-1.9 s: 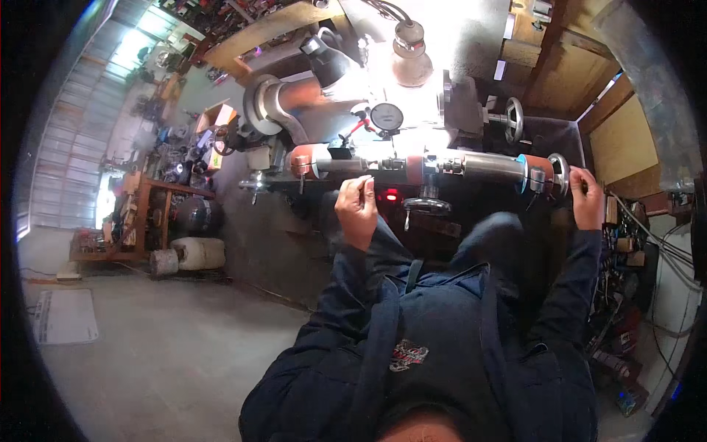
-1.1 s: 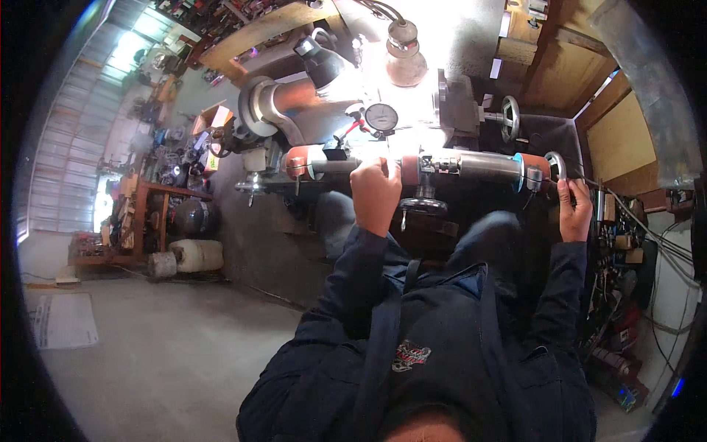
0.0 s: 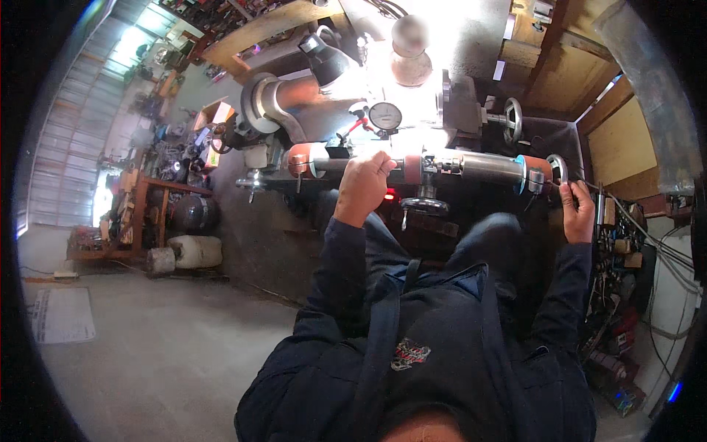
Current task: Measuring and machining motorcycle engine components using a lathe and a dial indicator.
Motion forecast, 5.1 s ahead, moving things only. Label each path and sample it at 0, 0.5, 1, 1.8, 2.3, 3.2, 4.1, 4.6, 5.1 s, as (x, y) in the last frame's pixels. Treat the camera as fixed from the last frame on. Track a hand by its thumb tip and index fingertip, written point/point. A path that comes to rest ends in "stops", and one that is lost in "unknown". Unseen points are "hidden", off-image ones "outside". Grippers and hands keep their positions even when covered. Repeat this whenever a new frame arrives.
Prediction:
left hand: (394, 161)/(387, 162) (350, 181)/(348, 180) (343, 197)/(340, 197) (348, 198)/(346, 197) (377, 165)/(375, 161) (393, 158)/(389, 159) (394, 157)/(389, 158) (337, 185)/(334, 186) (342, 192)/(339, 194)
right hand: (566, 185)/(567, 188) (578, 176)/(575, 175) (557, 170)/(550, 168) (576, 177)/(573, 183) (576, 174)/(574, 182) (574, 184)/(571, 191) (575, 184)/(572, 190) (570, 160)/(567, 163) (553, 187)/(549, 182)

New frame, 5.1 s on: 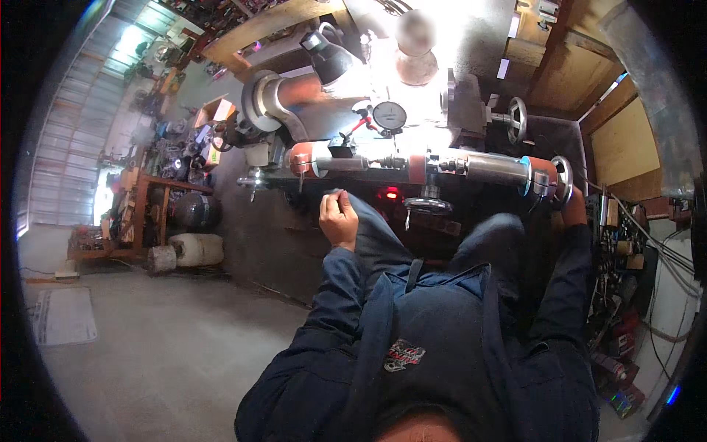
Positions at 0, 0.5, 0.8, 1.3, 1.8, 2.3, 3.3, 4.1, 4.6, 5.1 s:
left hand: (345, 192)/(341, 193) (346, 192)/(342, 194) (345, 193)/(343, 195) (346, 191)/(342, 194) (346, 192)/(342, 194) (346, 192)/(342, 195) (384, 179)/(383, 174) (401, 164)/(396, 155) stops
right hand: (557, 187)/(552, 183) (576, 193)/(572, 194) (580, 170)/(575, 175) (564, 161)/(559, 166) (576, 197)/(569, 200) (577, 157)/(571, 163) (463, 159)/(449, 148) (441, 145)/(437, 142) (440, 143)/(437, 137) (442, 141)/(439, 135)

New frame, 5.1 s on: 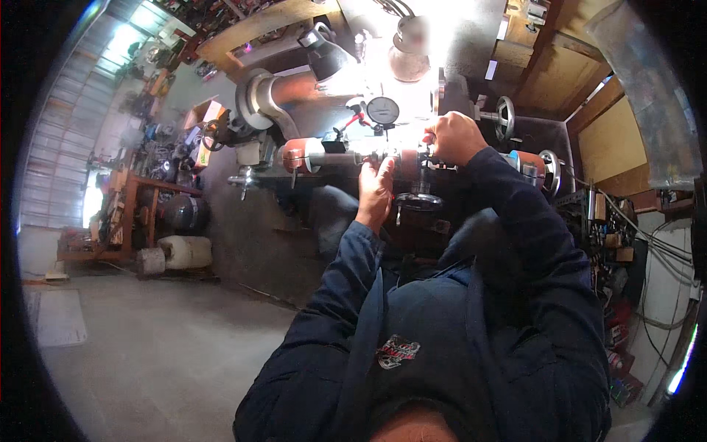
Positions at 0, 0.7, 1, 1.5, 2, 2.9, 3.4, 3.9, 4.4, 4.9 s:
left hand: (391, 158)/(386, 149) (386, 161)/(388, 162) (383, 162)/(384, 165) (385, 162)/(388, 162) (369, 168)/(384, 167) (373, 188)/(378, 184) (373, 188)/(378, 185) (376, 170)/(377, 164) (384, 161)/(384, 157) (391, 164)/(386, 152)
right hand: (431, 137)/(428, 132) (431, 141)/(430, 137) (427, 139)/(433, 133) (454, 119)/(460, 112) (554, 193)/(553, 184) (553, 158)/(549, 157) (557, 198)/(553, 196) (560, 151)/(557, 161) (550, 110)/(555, 102) (431, 139)/(429, 135)

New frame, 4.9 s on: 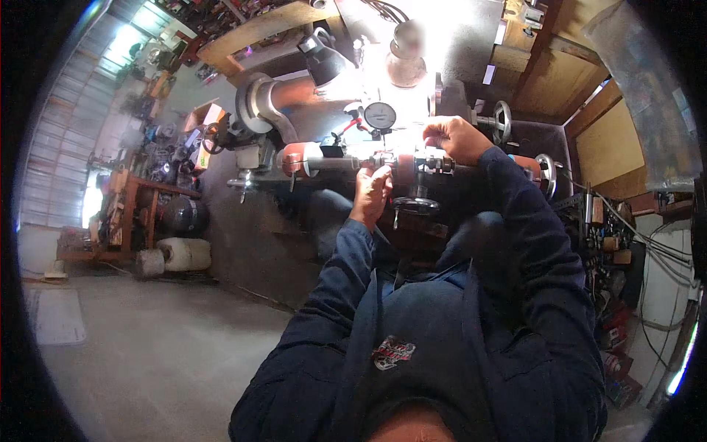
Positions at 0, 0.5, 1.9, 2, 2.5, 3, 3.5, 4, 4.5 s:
left hand: (389, 169)/(384, 156) (388, 168)/(385, 151) (388, 168)/(387, 158) (388, 168)/(387, 157) (388, 166)/(385, 154) (385, 168)/(383, 154) (383, 166)/(384, 165) (364, 175)/(377, 172) (379, 204)/(379, 201)
right hand: (428, 143)/(426, 140) (427, 148)/(423, 142) (428, 148)/(419, 145) (427, 147)/(420, 144) (428, 148)/(421, 143) (426, 148)/(422, 144) (450, 129)/(456, 122) (552, 203)/(551, 199) (561, 162)/(559, 162)

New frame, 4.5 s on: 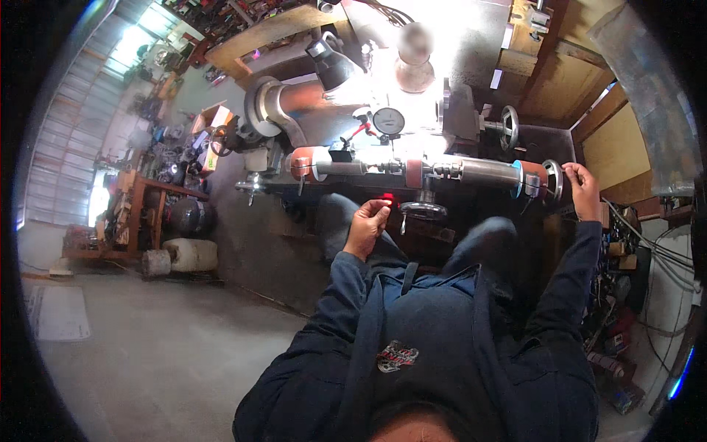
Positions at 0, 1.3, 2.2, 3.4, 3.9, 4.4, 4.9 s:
left hand: (387, 208)/(387, 206) (374, 199)/(380, 203) (377, 199)/(383, 202) stops
right hand: (568, 167)/(566, 167) (561, 160)/(560, 168) (436, 142)/(434, 138) (433, 149)/(435, 144) (434, 147)/(433, 141) (568, 179)/(566, 175) (556, 180)/(552, 175)

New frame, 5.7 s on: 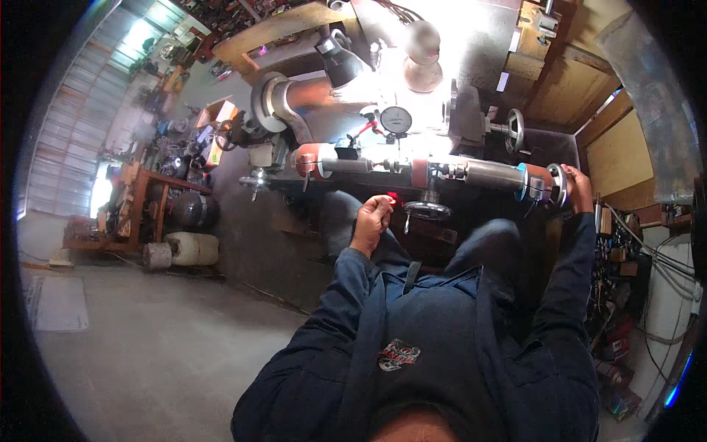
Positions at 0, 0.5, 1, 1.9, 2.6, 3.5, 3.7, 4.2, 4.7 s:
small hex key: hidden (579, 210) hidden hidden hidden (574, 210) (581, 193) hidden hidden
right hand: (562, 167)/(558, 169) (566, 205)/(562, 207) (567, 165)/(562, 170) (559, 204)/(555, 204) (568, 166)/(562, 171) (567, 202)/(561, 205) (571, 181)/(566, 184) (561, 163)/(555, 170) (553, 180)/(546, 181)

